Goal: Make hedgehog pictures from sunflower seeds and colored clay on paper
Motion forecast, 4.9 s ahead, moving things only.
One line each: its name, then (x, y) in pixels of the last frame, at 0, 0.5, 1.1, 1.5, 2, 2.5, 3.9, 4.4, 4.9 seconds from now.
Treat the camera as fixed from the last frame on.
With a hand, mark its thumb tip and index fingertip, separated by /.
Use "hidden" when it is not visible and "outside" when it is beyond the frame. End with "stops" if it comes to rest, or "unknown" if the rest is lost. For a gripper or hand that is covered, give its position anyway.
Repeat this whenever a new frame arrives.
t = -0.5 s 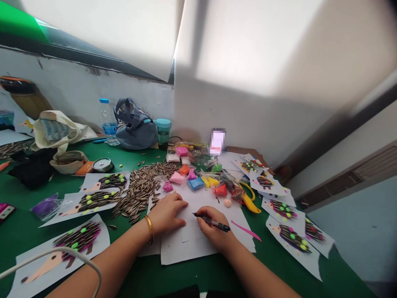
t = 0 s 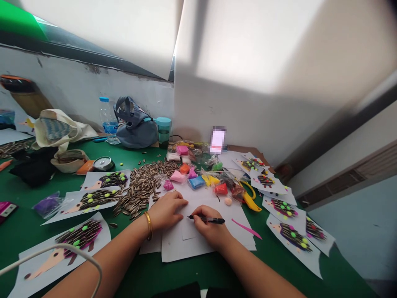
right hand: (196, 217)/(192, 218) (195, 218)/(191, 219) (200, 213)/(196, 214) (195, 219)/(190, 220) (197, 219)/(192, 220) (204, 216)/(200, 218) (200, 213)/(195, 213) stops

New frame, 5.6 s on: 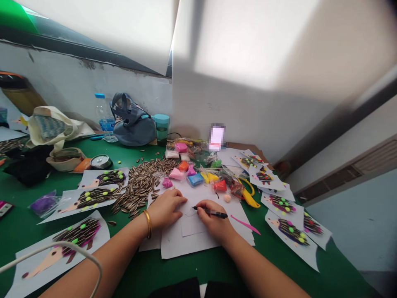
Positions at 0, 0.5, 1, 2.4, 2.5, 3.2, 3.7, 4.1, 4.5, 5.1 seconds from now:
black pen: (210, 212) (209, 212) (209, 212) (214, 213) (217, 211) (209, 212) (209, 210) (216, 206) (224, 206) (217, 214)
left hand: (180, 214)/(188, 202) (180, 214)/(188, 202) (180, 214)/(188, 201) (180, 214)/(188, 202) (180, 214)/(188, 203) (187, 225)/(188, 202) (187, 229)/(188, 203) stops
right hand: (199, 208)/(196, 208) (199, 209)/(194, 208) (199, 209)/(195, 208) (205, 211)/(201, 214) (206, 208)/(201, 210) (199, 209)/(194, 208) (200, 207)/(195, 205) (208, 202)/(204, 202) (216, 203)/(212, 204) (206, 211)/(202, 214)

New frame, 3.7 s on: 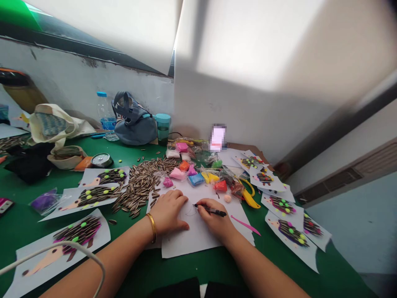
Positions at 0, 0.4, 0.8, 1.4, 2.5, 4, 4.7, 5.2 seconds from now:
black pen: (210, 209) (217, 206) (224, 206) (218, 214) (228, 207) (221, 218) stops
right hand: (201, 207)/(196, 205) (209, 202)/(204, 202) (216, 203)/(213, 204) (207, 211)/(203, 213) (219, 204)/(216, 208) (209, 214)/(206, 216) stops

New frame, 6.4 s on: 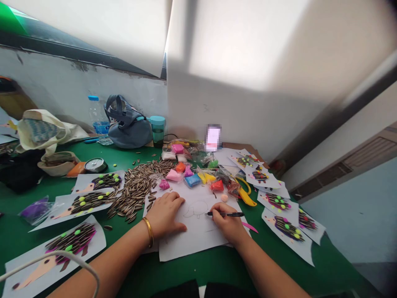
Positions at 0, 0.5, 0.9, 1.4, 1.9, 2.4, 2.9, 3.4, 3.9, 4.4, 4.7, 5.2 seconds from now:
black pen: (225, 214) (223, 215) (224, 215) (225, 214) (224, 214) (227, 215) (210, 213) (209, 213) (210, 213) (207, 218) stops
right hand: (214, 211)/(211, 214) (213, 212)/(209, 214) (214, 212)/(210, 216) (215, 211)/(211, 214) (215, 211)/(211, 214) (214, 208)/(211, 207) (201, 210)/(197, 211) (201, 210)/(197, 212) (201, 210)/(197, 212) (197, 216)/(193, 216) stops

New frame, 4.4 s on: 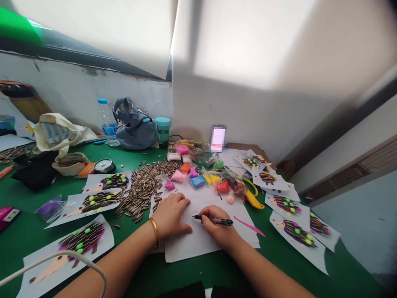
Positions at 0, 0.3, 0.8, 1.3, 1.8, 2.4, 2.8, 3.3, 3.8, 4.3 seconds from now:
black pen: (213, 219) (212, 220) (212, 220) (224, 212) (215, 211) (214, 211) (216, 210) stops
right hand: (203, 218)/(198, 217) (203, 218)/(197, 219) (203, 218)/(198, 219) (214, 208)/(209, 208) (207, 208)/(201, 208) (207, 207)/(203, 208) (209, 207)/(204, 208) (211, 204)/(206, 198) (210, 204)/(207, 204) (208, 206)/(206, 205)

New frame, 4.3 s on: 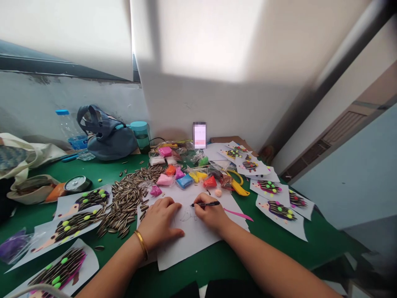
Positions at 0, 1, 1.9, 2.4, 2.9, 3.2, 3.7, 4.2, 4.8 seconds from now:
black pen: (205, 204) (207, 206) (208, 211) stops
right hand: (197, 205)/(194, 204) (199, 208)/(196, 210) (200, 212)/(198, 213) (201, 215)/(198, 216) (203, 213)/(200, 215) (202, 214)/(200, 216) (202, 213)/(199, 214) (201, 211)/(198, 212) (200, 210)/(198, 210)

